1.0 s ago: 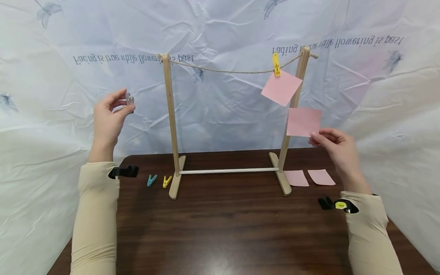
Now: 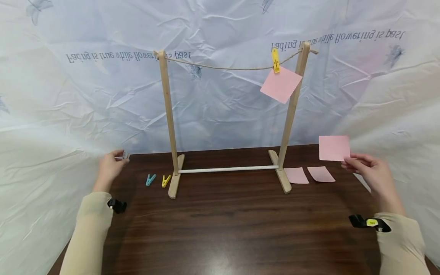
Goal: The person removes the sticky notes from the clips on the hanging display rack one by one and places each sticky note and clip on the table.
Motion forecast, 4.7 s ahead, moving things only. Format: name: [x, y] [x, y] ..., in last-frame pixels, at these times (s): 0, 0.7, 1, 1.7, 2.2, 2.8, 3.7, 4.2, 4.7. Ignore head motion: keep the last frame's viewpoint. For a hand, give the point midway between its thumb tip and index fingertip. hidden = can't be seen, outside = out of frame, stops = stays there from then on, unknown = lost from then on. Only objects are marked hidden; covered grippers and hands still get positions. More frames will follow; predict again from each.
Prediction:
gray clothespin: [126, 156] [134, 170] [139, 173] [143, 176] [143, 177] [142, 178] stops
pink sticky note: [334, 148] [334, 167] [335, 172] [332, 186] [332, 190] [333, 191] [333, 193] [333, 193] hidden
left hand: [124, 155] [130, 171] [134, 173] [139, 175] stops
right hand: [351, 159] [348, 176] [349, 181] [351, 194] [351, 197] stops

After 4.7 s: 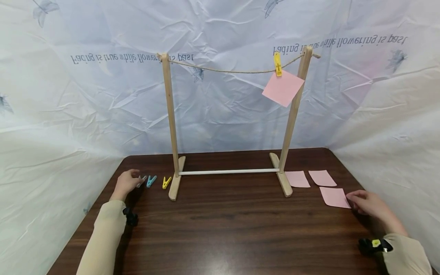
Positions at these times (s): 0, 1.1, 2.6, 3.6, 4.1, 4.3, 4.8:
pink sticky note: [283, 89] [283, 89] [283, 89] [279, 91] [270, 89] [270, 90] [272, 92]
left hand: [139, 177] [167, 153] [228, 92] [265, 56] [284, 51] [291, 54] [294, 57]

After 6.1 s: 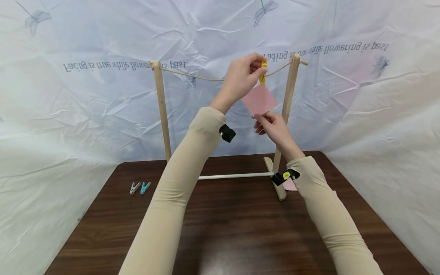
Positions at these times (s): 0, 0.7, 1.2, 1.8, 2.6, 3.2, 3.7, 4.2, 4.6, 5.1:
yellow clothespin: [263, 72] [255, 51] [223, 53] [177, 78] [142, 124] [125, 149] [114, 161] [115, 175] [119, 180] [123, 184]
pink sticky note: [259, 101] [258, 105] [259, 113] [270, 123] [300, 135] [302, 154] [301, 173] [299, 185] [297, 193] [298, 196]
left hand: [269, 63] [258, 42] [226, 42] [179, 67] [141, 116] [125, 141] [113, 157] [113, 176] [116, 181] [120, 185]
right hand: [256, 116] [256, 121] [261, 126] [279, 129] [309, 142] [311, 160] [312, 176] [311, 191] [310, 197] [311, 203]

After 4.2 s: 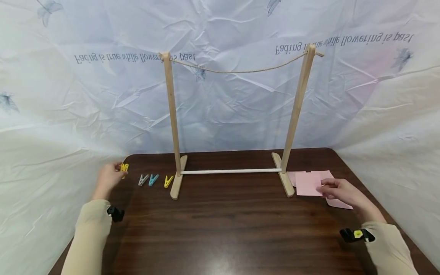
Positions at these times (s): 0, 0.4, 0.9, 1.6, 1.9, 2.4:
yellow clothespin: [124, 167] [128, 173] [132, 176] [135, 178] stops
pink sticky note: [309, 183] [307, 191] [307, 194] [309, 199] stops
left hand: [122, 168] [125, 173] [129, 177] stops
right hand: [321, 190] [320, 196] [321, 202] stops

